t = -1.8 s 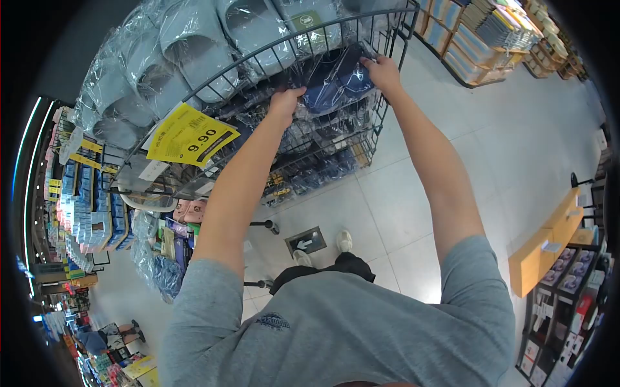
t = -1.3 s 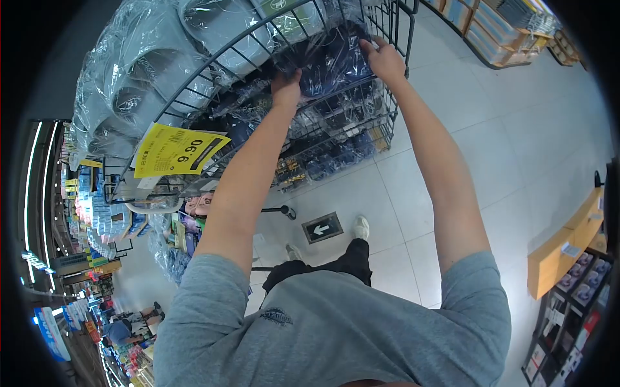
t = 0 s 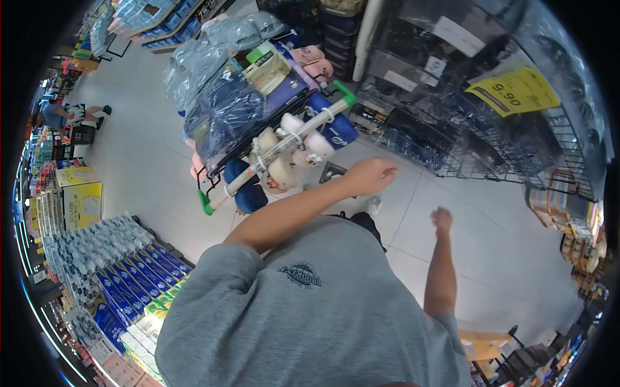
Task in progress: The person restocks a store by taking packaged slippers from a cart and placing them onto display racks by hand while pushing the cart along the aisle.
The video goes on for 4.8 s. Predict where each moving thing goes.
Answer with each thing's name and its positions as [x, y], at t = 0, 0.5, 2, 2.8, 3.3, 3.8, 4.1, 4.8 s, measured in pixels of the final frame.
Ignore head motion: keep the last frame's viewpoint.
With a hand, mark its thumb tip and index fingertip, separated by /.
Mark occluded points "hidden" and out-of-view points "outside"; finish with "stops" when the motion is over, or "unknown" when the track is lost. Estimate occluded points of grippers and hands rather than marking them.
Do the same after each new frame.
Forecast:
navy slippers in plastic bag with green tag: [223, 111] [221, 117] [204, 121] [429, 177] [512, 178] [507, 128] [509, 121] [504, 108]
left hand: [390, 177]/[393, 170] [180, 133]/[178, 129] [155, 143]/[164, 135] [377, 185]/[394, 154] [474, 163]/[479, 146] [466, 123]/[466, 107] [479, 120]/[473, 104] [472, 99]/[466, 84]
right hand: [434, 210]/[431, 211] [240, 136]/[243, 132] [196, 162]/[214, 159] [420, 223]/[425, 215] [498, 213]/[500, 210] [509, 159]/[511, 153] [520, 140]/[524, 135] [517, 119]/[524, 113]

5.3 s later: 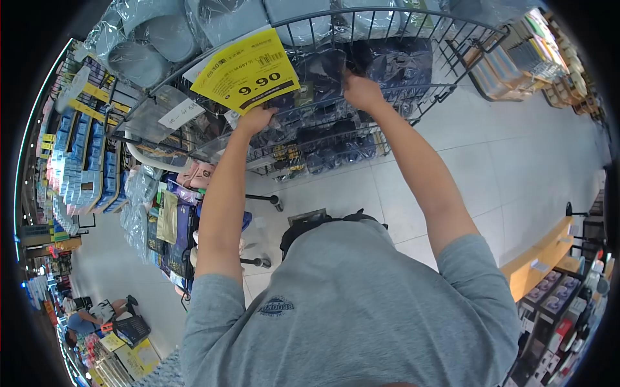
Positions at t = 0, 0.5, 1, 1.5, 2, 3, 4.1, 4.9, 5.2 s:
loaded shopping cart with green-tipped handle: [174, 223] [174, 223] [174, 223] [174, 223] [181, 239] [170, 249] [168, 230] stops
gray slippers in plastic bag: [139, 223] [139, 223] [139, 223] [139, 223] [139, 223] [139, 223] [152, 236] [143, 245] [151, 251]
left hand: [275, 109]/[271, 111] [283, 241]/[278, 235] [259, 252]/[259, 248] [179, 284]/[179, 282] [194, 302]/[195, 303] [203, 309]/[199, 305] [139, 261]/[141, 261] [131, 277]/[131, 269] [133, 284]/[132, 272]
right hand: [343, 86]/[346, 73] [387, 259]/[386, 262] [368, 186]/[369, 189] [327, 230]/[328, 230] [289, 275]/[293, 273] [304, 322]/[306, 320] [139, 262]/[153, 255] [136, 278]/[141, 272] [142, 296]/[146, 288]

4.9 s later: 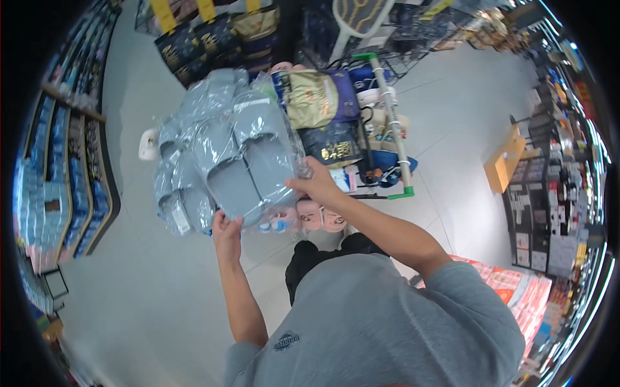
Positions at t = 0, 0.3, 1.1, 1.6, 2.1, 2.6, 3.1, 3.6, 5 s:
gray slippers in plastic bag: [244, 160] [297, 138] [481, 139] [496, 131] [492, 39] outside outside outside outside
left hand: [239, 219]/[230, 206] [277, 204]/[267, 183] [479, 171]/[474, 151] [488, 146]/[485, 133] [491, 53]/[486, 44] [489, 9]/outside outside outside outside
right hand: [289, 182]/[297, 169] [345, 181]/[350, 164] [502, 181]/[501, 172] [509, 162]/[509, 156] [511, 71]/[510, 67] [502, 16]/[498, 12] outside outside [478, 0]/outside

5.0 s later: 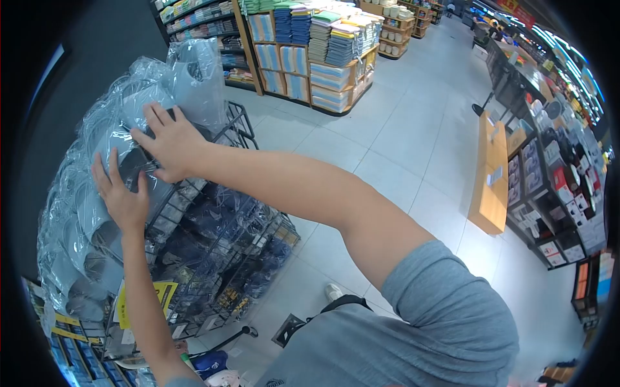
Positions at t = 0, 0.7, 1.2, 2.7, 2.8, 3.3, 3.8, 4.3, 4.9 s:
gray slippers in plastic bag: [136, 145] [172, 95] stops
left hand: [138, 170]/[115, 146] [308, 373]/[302, 374] outside outside outside outside outside outside outside
right hand: [157, 172]/[137, 131] [396, 295]/[398, 292] [290, 328]/[293, 325] outside outside outside outside outside outside

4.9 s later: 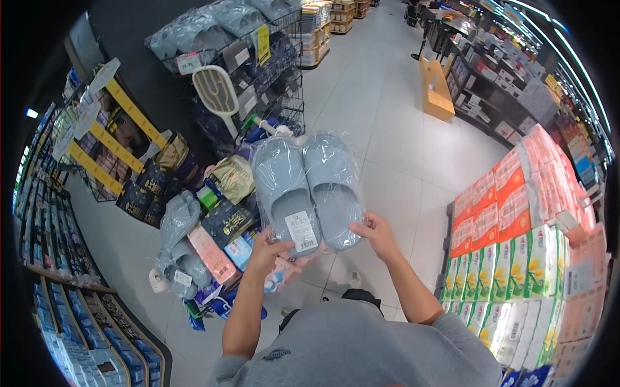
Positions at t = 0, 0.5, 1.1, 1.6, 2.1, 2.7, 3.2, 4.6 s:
gray slippers in plastic bag with white label: [308, 193] [396, 161] [398, 105] [375, 71] [340, 39] [298, 18] [234, 10] [216, 27]
left hand: [290, 246]/[288, 225] [376, 197]/[371, 183] [385, 129]/[378, 121] [370, 90]/[362, 85] [344, 56]/[332, 54] [306, 30]/[293, 30] [240, 25]/[228, 24] [222, 37]/[204, 32]
right hand: [352, 224]/[354, 222] [425, 190]/[424, 188] [424, 127]/[422, 125] [402, 86]/[399, 85] [368, 48]/[360, 47] [324, 22]/[315, 22] [263, 15]/[261, 16] [240, 34]/[236, 22]

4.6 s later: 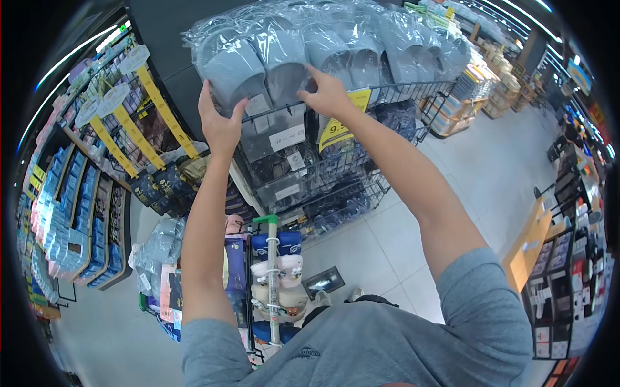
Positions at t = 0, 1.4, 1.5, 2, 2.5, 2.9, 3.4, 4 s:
left hand: [244, 100]/[208, 81] [310, 371]/[307, 369] [316, 372]/[314, 369] outside outside outside [158, 385]/[160, 386] [119, 264]/[122, 265]
right hand: [301, 94]/[311, 62] outside outside [344, 369]/[342, 367] outside [214, 375]/[217, 373] [143, 311]/[145, 310] [144, 260]/[152, 264]

